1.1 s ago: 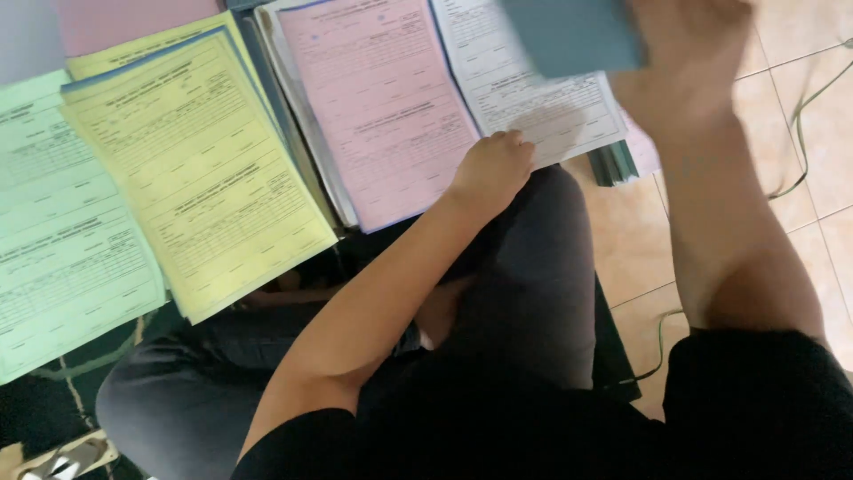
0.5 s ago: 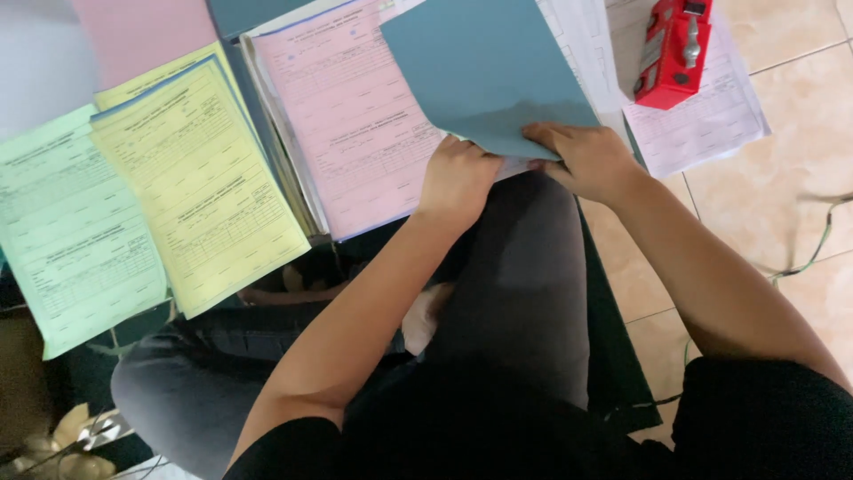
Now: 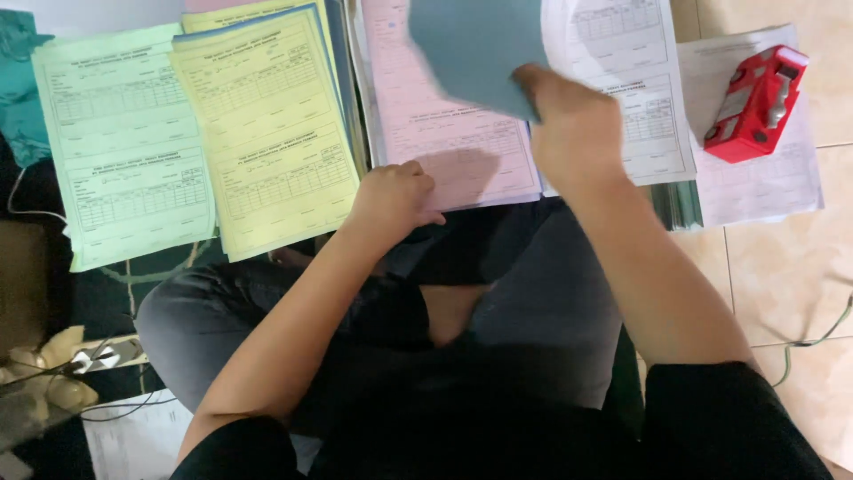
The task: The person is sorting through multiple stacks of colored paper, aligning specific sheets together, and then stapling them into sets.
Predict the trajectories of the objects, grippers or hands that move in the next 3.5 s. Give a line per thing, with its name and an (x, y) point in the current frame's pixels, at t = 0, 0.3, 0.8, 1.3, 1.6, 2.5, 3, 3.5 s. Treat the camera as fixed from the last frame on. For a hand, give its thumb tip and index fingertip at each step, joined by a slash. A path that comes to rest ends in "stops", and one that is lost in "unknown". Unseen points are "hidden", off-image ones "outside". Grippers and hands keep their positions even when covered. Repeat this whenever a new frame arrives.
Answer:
bundle of forms with blue cover sheet: (482, 47) (436, 79) (436, 85) (269, 42) (248, 149) (100, 162) (183, 132) hidden
pink printed form sheet: (440, 133) (453, 193) (446, 191) hidden hidden hidden hidden hidden
yellow printed form sheet: (267, 131) (267, 131) (267, 131) (280, 136) (302, 233) hidden hidden hidden
green printed form sheet: (123, 144) (123, 144) (123, 144) (123, 144) (123, 144) (174, 207) (200, 121) hidden
left hand: (436, 214)/(418, 195) (432, 211)/(419, 204) (409, 191)/(409, 204) (291, 257)/(275, 221) (258, 244)/(260, 245) (127, 277)/(118, 265) (154, 257)/(143, 228) (579, 233)/(562, 223)
right hand: (543, 105)/(528, 77) (486, 173)/(469, 164) (469, 192)/(465, 163) (367, 132)/(342, 107) (306, 237)/(296, 215) (151, 217)/(149, 217) (223, 145)/(235, 127) unknown

